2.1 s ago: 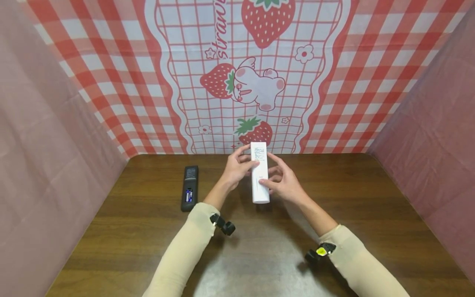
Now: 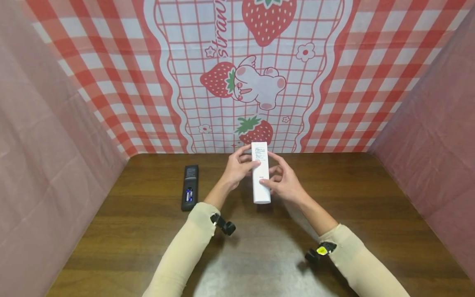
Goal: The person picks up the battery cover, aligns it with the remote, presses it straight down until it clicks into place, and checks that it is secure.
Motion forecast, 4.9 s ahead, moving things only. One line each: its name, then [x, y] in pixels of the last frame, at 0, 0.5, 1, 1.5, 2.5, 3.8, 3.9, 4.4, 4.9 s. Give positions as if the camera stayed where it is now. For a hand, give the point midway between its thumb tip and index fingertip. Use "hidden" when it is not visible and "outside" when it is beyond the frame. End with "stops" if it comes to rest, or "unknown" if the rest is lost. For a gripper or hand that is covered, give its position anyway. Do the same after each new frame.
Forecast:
white remote control: [260, 172] [261, 173] [261, 173] [265, 174] [269, 175] [275, 181] [275, 181] [276, 184] [276, 186]
left hand: [260, 153] [260, 154] [261, 154] [264, 154] [268, 157] [271, 165] [271, 166] [271, 169] [270, 174]
right hand: [269, 167] [269, 168] [270, 167] [272, 168] [276, 169] [281, 173] [281, 174] [282, 176] [283, 180]

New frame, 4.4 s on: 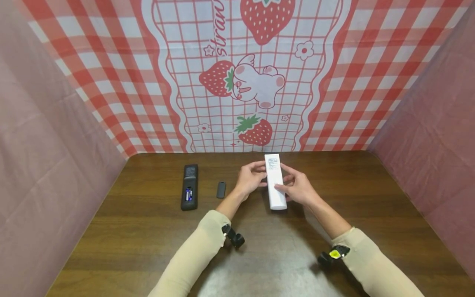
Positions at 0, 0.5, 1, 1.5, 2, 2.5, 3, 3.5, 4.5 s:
left hand: [271, 168] [270, 173] [270, 175] [271, 176] [271, 177] [271, 177] [271, 177] [268, 172] [262, 164]

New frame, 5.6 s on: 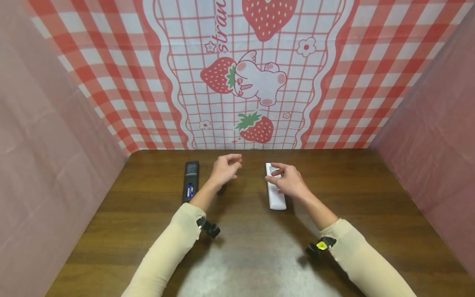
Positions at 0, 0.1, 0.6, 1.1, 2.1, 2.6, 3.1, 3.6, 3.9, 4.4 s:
left hand: [246, 160] [244, 160] [236, 159] [227, 157] [210, 155] [203, 153] [199, 154] [195, 155] [194, 158] [196, 160]
right hand: [272, 171] [271, 170] [263, 170] [256, 172] [249, 175] [245, 175] [238, 175] [232, 175] [229, 174] [225, 175]

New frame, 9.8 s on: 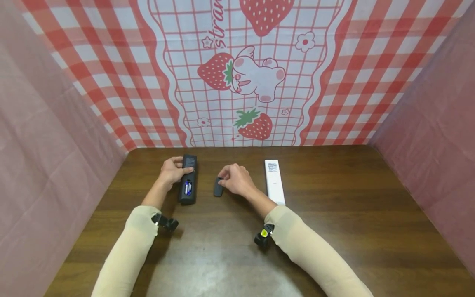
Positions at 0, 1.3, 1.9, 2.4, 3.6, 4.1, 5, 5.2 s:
black remote control: [189, 179] [191, 175] [194, 170] [193, 168] [203, 167] [208, 167] [216, 167] [219, 165]
black battery cover: [218, 187] [218, 186] [219, 185] [219, 183] [230, 180] [236, 179] [249, 177] [251, 176]
left hand: [193, 163] [197, 157] [197, 152] [197, 151] [206, 150] [211, 150] [220, 149] [222, 148]
right hand: [224, 179] [221, 179] [223, 179] [223, 177] [236, 174] [242, 172] [256, 171] [258, 171]

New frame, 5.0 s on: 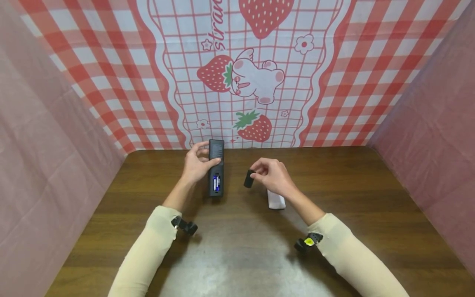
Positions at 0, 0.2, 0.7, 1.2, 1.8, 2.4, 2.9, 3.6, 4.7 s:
black remote control: [216, 168] [218, 167] [225, 168] [229, 168] [230, 166] [231, 167] [232, 166] [237, 167] [244, 168]
black battery cover: [249, 178] [251, 178] [257, 177] [259, 177] [261, 172] stops
left hand: [219, 151] [221, 150] [228, 151] [232, 151] [233, 149] [233, 149] [234, 149] [238, 149] [245, 150]
right hand: [256, 173] [258, 172] [264, 171] [266, 171] [268, 166] [268, 167] [269, 165] [268, 165] [265, 168]

